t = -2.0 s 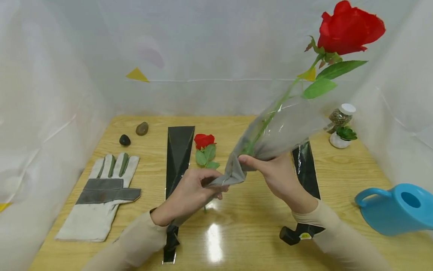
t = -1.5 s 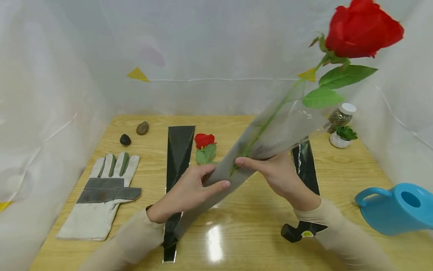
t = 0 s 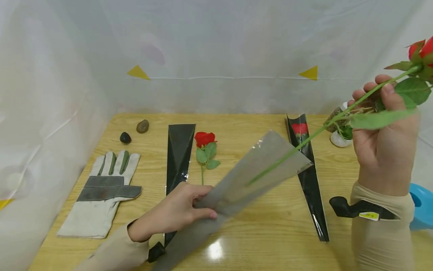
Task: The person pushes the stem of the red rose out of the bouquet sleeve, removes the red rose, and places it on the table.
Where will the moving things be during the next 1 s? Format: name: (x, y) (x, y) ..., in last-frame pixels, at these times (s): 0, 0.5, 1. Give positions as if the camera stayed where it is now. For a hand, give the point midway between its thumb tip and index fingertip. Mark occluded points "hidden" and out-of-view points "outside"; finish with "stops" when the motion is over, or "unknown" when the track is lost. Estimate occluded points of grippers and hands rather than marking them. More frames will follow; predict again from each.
translucent gray bouquet sleeve: (227, 194) (215, 192) (201, 161)
left hand: (221, 212) (208, 210) (204, 165)

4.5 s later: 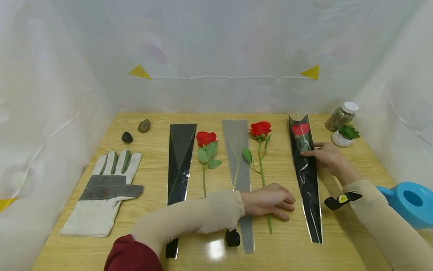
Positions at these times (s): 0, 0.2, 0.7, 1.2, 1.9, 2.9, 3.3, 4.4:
black bouquet sleeve: (307, 177) (304, 178) (303, 176) (307, 154) (321, 138) (313, 142) (313, 140) (338, 130)
red rose: (303, 145) (304, 146) (308, 144) (322, 121) (342, 124) (333, 127) (334, 121) (372, 114)
left hand: (297, 201) (300, 201) (301, 201) (298, 176) (274, 185) (266, 186) (272, 182) (267, 186)
right hand: (307, 149) (304, 152) (306, 149) (316, 128) (336, 122) (296, 143) (289, 145) (330, 132)

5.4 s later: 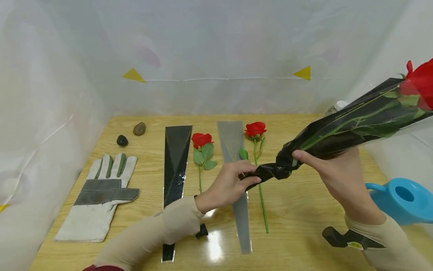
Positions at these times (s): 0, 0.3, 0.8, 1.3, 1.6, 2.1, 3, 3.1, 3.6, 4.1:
black bouquet sleeve: (328, 137) (317, 143) (321, 136) (322, 133) (313, 136) (294, 144) (306, 138) (305, 139) (271, 168) hidden
red rose: (375, 111) (374, 112) (392, 90) (393, 81) (381, 76) (354, 82) (380, 75) (380, 76) (303, 99) hidden
left hand: (263, 182) (267, 180) (257, 195) (271, 185) (268, 188) (271, 181) (265, 194) (265, 192) (274, 159) unknown
right hand: (304, 141) (290, 151) (315, 136) (317, 134) (306, 140) (283, 154) (295, 147) (297, 147) (262, 172) unknown

